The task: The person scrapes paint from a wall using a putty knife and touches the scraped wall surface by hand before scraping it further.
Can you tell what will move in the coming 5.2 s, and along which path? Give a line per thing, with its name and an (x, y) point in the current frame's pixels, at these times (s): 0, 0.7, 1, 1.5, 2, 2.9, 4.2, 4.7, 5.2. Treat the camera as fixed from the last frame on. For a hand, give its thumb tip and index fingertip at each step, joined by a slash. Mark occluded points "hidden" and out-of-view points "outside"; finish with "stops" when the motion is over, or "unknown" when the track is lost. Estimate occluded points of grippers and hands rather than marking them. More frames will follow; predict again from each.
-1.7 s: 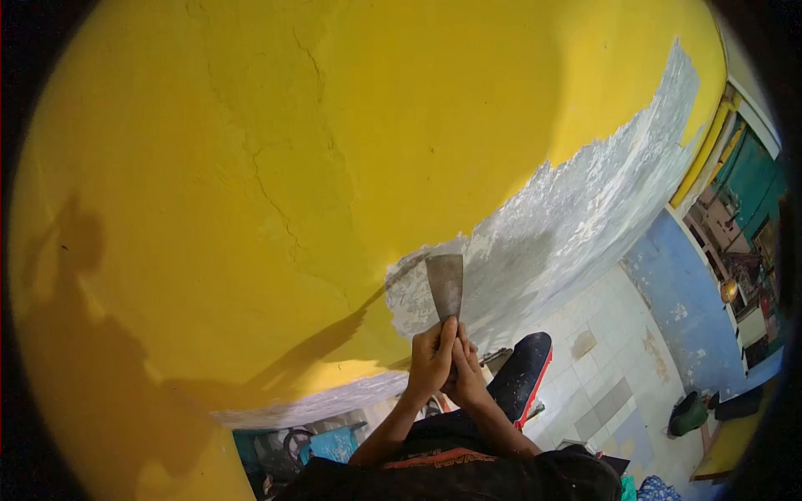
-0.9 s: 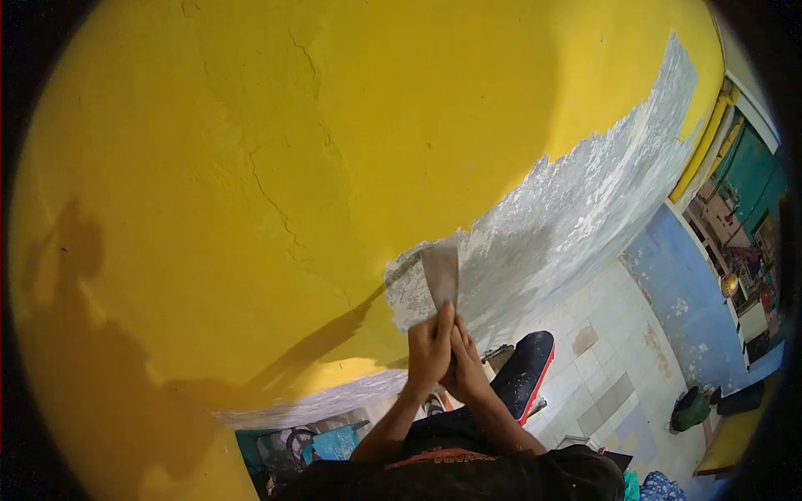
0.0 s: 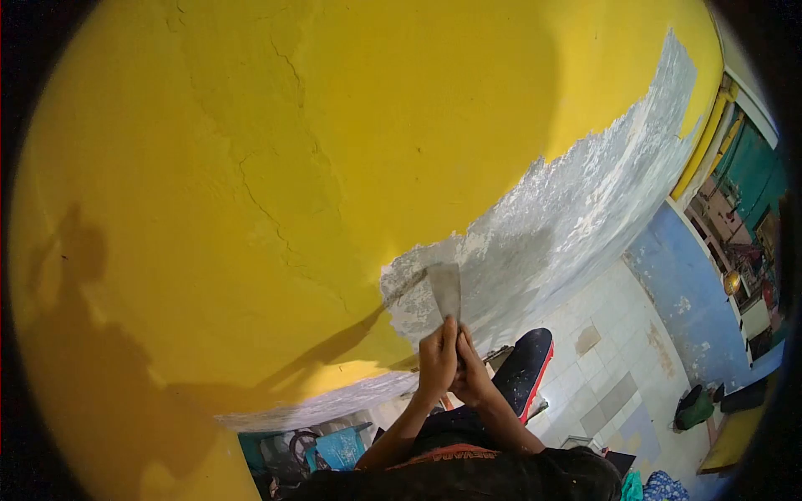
metal putty knife with dark handle: (449, 312) (448, 299) (454, 312) (445, 294) (444, 289) (452, 274) (434, 305) (429, 305) (435, 300)
left hand: (451, 321)/(458, 340) (448, 306)/(449, 334) (452, 316)/(455, 341) (445, 297)/(448, 326) (445, 297)/(448, 327) (454, 285)/(461, 299) (423, 321)/(452, 316) (441, 306)/(447, 335) (447, 306)/(457, 334)
right hand: (455, 343)/(458, 316) (462, 326)/(451, 315) (466, 333)/(459, 320) (454, 326)/(446, 310) (456, 323)/(446, 308) (465, 302)/(445, 296) (447, 335)/(444, 354) (443, 341)/(437, 328) (446, 343)/(445, 326)

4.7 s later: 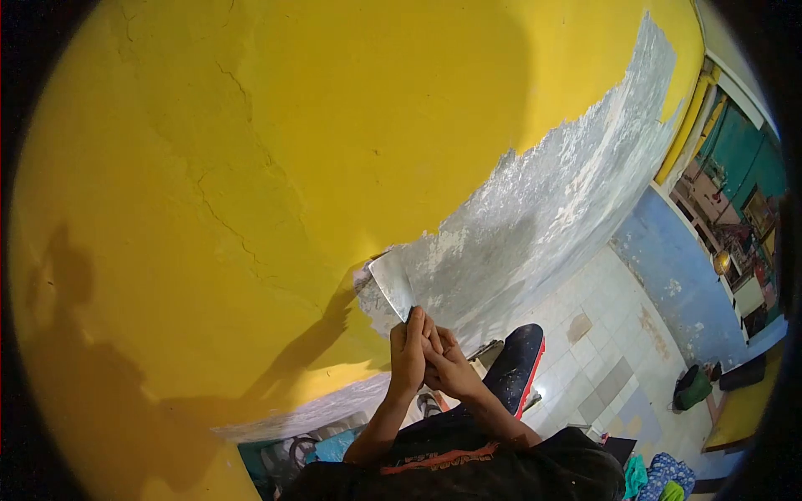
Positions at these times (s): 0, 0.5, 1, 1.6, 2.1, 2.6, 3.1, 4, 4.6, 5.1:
metal putty knife with dark handle: (405, 307) (411, 302) (408, 296) (415, 303) (451, 328) (419, 309) (414, 287) (409, 292) (409, 307) (400, 307)
left hand: (416, 308)/(424, 336) (422, 307)/(435, 335) (422, 299)/(430, 327) (425, 307)/(434, 339) (467, 323)/(471, 322) (427, 313)/(442, 329) (430, 285)/(437, 311) (424, 287)/(435, 313) (424, 298)/(431, 326) (415, 296)/(421, 322)
right hand: (422, 342)/(416, 330) (426, 344)/(425, 326) (425, 334)/(419, 319) (431, 341)/(425, 324) (463, 344)/(457, 341) (445, 342)/(434, 350) (442, 336)/(428, 342) (429, 340)/(425, 353) (426, 348)/(425, 365) (424, 348)/(421, 362)

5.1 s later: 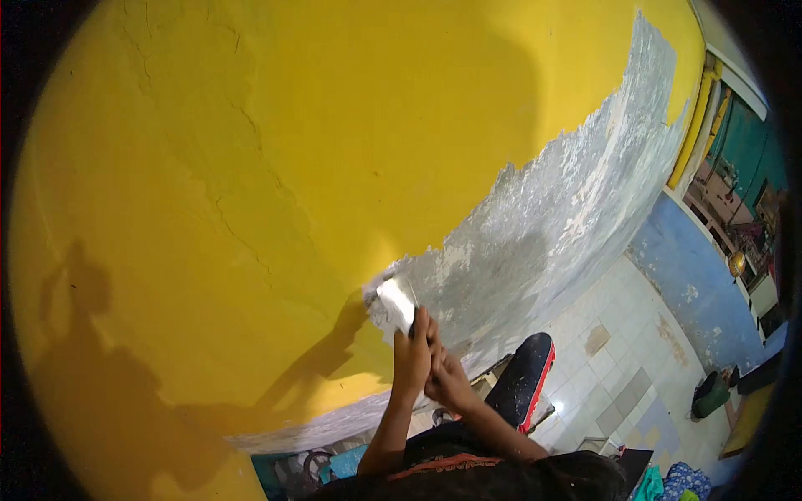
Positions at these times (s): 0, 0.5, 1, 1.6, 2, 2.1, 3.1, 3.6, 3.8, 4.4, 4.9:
metal putty knife with dark handle: (407, 318) (409, 293) (408, 282) (414, 300) (410, 278) (414, 258) (421, 297) (411, 312) (419, 268) (413, 302) (410, 312)
left hand: (420, 307)/(426, 332) (427, 284)/(432, 311) (427, 273)/(435, 303) (430, 280)/(436, 309) (428, 274)/(434, 303) (431, 248)/(439, 284) (434, 294)/(439, 318) (421, 305)/(429, 331) (431, 263)/(436, 294) (425, 296)/(430, 322) (424, 304)/(429, 331)
right hand: (431, 358)/(429, 372) (440, 334)/(435, 359) (440, 325)/(436, 348) (441, 336)/(443, 360) (435, 326)/(433, 349) (444, 306)/(436, 334) (445, 339)/(444, 350) (434, 360)/(431, 364) (433, 342)/(428, 333) (435, 345)/(434, 360) (434, 354)/(432, 367)

